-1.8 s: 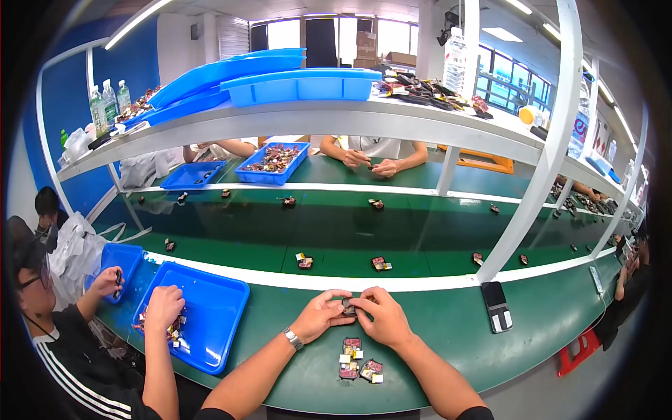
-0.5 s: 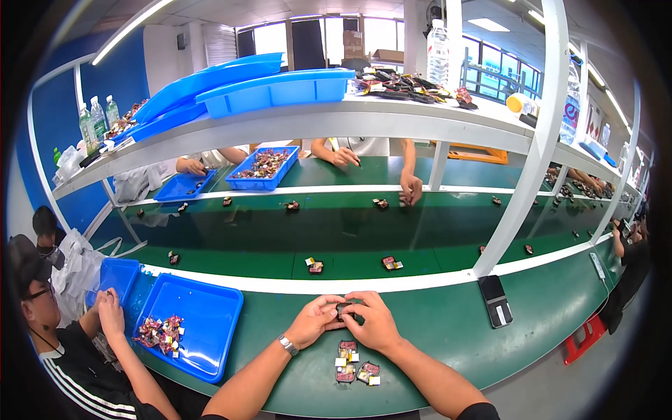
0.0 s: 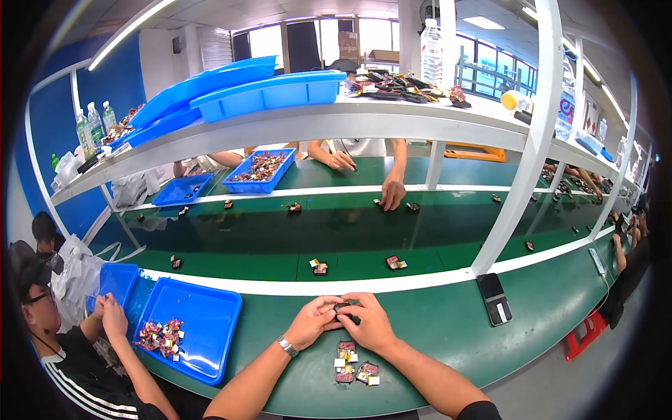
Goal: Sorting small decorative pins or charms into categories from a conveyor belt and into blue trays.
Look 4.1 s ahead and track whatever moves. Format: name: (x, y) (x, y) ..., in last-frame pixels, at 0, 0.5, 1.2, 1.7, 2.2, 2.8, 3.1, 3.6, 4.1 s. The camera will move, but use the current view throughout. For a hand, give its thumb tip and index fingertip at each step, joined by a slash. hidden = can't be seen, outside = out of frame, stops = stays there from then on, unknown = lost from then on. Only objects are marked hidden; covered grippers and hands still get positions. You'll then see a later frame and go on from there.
small black module with red circuit board and battery: (342, 309) (341, 308) (339, 307) (337, 308) (337, 310) (341, 310) (341, 311) (342, 311) (350, 297)
right hand: (343, 317)/(342, 312) (340, 318)/(336, 311) (341, 316)/(336, 307) (343, 312)/(341, 306) (344, 312)/(341, 307) (347, 308)/(346, 301) (346, 309)/(346, 302) (347, 310)/(346, 303) (355, 291)/(357, 286)

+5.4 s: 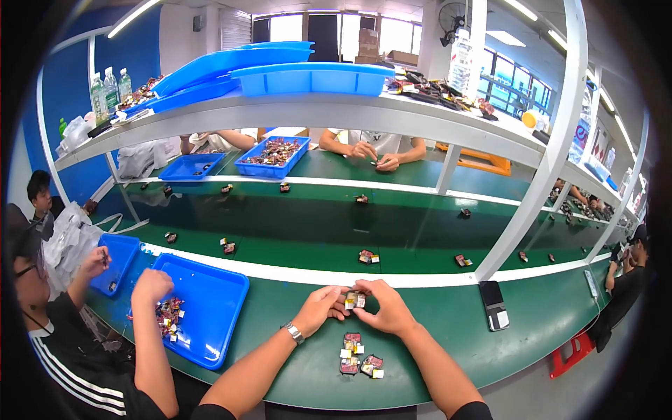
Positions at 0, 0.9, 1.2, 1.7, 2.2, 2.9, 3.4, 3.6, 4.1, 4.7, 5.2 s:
small black module with red circuit board and battery: (354, 300) (333, 314) stops
small black module with red circuit board and battery: (368, 256) (366, 266) (371, 265) (374, 266) (370, 264) (337, 280) (336, 282) (335, 282) (334, 284) stops
left hand: (339, 291)/(349, 296) (327, 295)/(330, 298) (326, 298)/(329, 300) (324, 300)/(327, 300) (325, 290)/(327, 287) (320, 285)/(324, 277) (317, 286)/(321, 279) (312, 287)/(314, 280) (329, 289)/(331, 283) stops
right hand: (361, 308)/(362, 281) (362, 271)/(365, 260) (364, 270)/(367, 263) (370, 270)/(372, 263) (365, 272)/(368, 259) (328, 282)/(330, 274) (327, 282)/(328, 278) (325, 282)/(325, 278) (335, 285)/(334, 282) (336, 287)/(336, 280) (334, 290)/(335, 286)

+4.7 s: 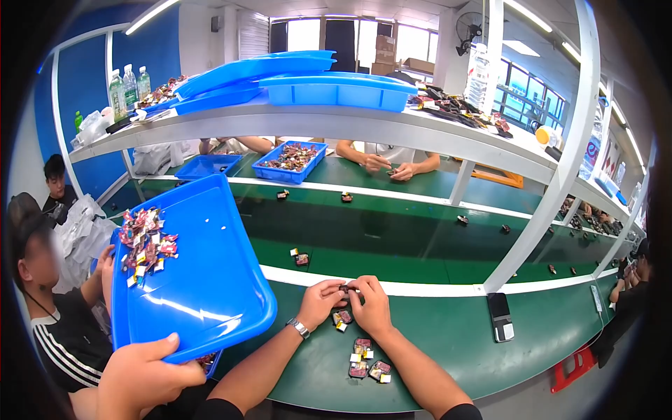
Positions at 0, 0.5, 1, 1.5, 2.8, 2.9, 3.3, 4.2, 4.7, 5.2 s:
small black module with red circuit board and battery: (348, 289) (350, 291) (351, 293) (349, 289) (361, 289) (363, 288) (366, 286) (366, 289) (409, 259) (433, 258)
small black module with red circuit board and battery: (301, 258) (301, 258) (301, 258) (301, 258) (301, 258) (301, 258) (301, 258) (301, 258) (301, 258) (380, 260)
right hand: (351, 292)/(351, 285) (349, 295)/(350, 291) (349, 294)/(349, 288) (351, 296)/(348, 287) (350, 296)/(352, 291) (350, 296)/(351, 292) (348, 298)/(350, 294) (345, 296)/(348, 290) (405, 254)/(411, 250) (367, 274)/(379, 263)

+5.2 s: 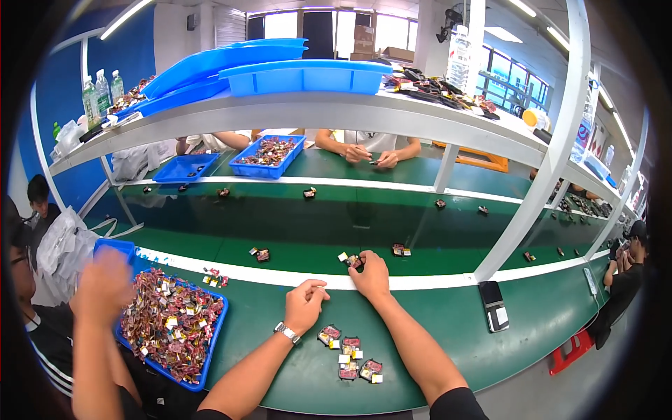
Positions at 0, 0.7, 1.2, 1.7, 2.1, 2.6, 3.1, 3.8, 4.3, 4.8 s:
small black module with red circuit board and battery: (354, 261) (335, 295) stops
left hand: (321, 291)/(325, 286) (321, 294)/(327, 288) (328, 300)/(333, 287) (330, 303)/(335, 291) (331, 304)/(336, 291) (332, 306)/(338, 293) (330, 304)/(336, 293) (327, 302)/(333, 292) stops
right hand: (349, 269)/(360, 257) (335, 303)/(338, 292) (340, 303)/(340, 294) (345, 303)/(342, 298) (345, 308)/(343, 303) (343, 312)/(343, 308) (339, 309)/(339, 303) (335, 307)/(333, 300) (339, 308)/(334, 298) (342, 304)/(340, 297)

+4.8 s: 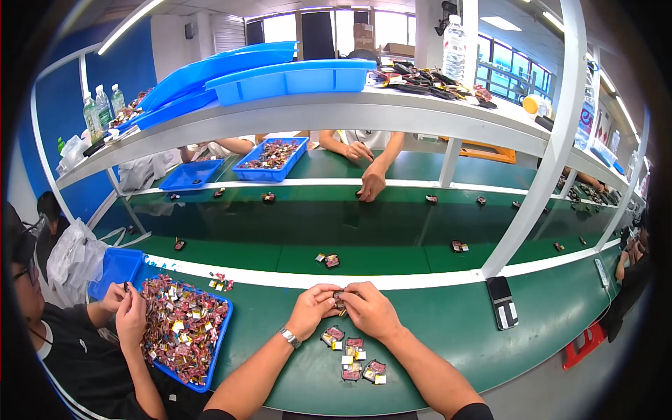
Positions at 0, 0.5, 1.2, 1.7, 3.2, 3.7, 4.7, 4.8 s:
small black module with red circuit board and battery: (339, 300) (341, 300) (345, 299) (345, 296) (340, 299) (338, 301) (348, 299) (353, 297)

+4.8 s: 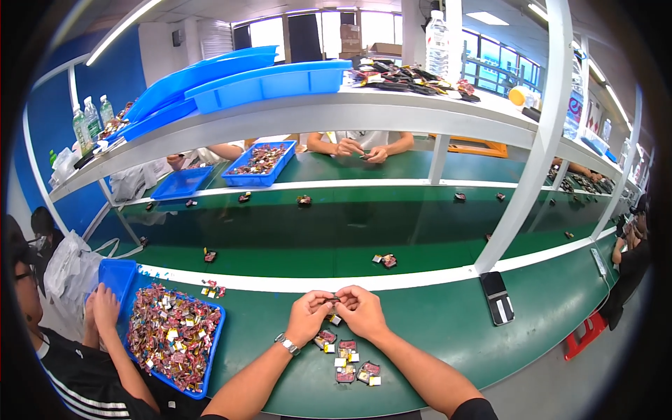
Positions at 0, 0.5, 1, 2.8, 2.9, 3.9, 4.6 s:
small black module with red circuit board and battery: (334, 301) (425, 250) (459, 248) stops
small black module with red circuit board and battery: (387, 260) (387, 260) (399, 261) (332, 309) stops
right hand: (338, 302)/(339, 296) (433, 244)/(441, 240) (398, 263)/(409, 247) (337, 316)/(336, 311) (336, 316)/(335, 311) (332, 313)/(328, 305) (338, 309)/(336, 301)

